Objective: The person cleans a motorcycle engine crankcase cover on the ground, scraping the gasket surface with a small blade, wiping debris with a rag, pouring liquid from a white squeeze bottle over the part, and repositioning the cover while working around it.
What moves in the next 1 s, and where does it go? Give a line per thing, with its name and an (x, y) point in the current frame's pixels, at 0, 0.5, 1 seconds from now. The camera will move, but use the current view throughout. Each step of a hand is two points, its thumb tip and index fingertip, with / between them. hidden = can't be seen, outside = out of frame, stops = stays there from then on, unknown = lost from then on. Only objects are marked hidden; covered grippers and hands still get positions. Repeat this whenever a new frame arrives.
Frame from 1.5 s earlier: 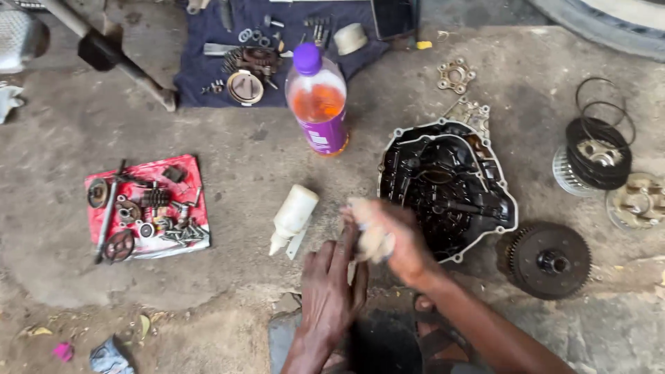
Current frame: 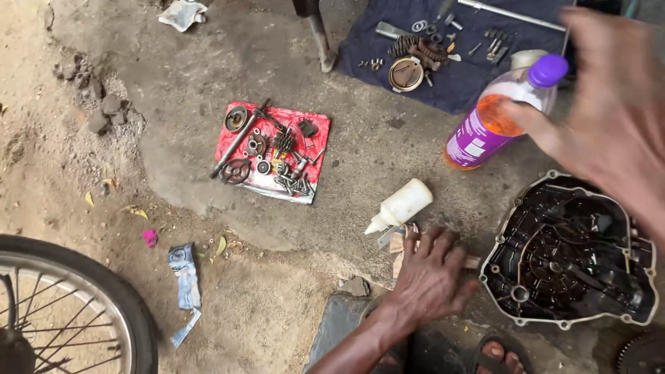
purple-capped bottle of orange liquid: (501, 116) (501, 158) (449, 143)
white squeeze bottle: (402, 205) (402, 205) (374, 199)
left hand: (466, 273)/(458, 244) (543, 185)/(491, 115) (378, 220)/(365, 184)

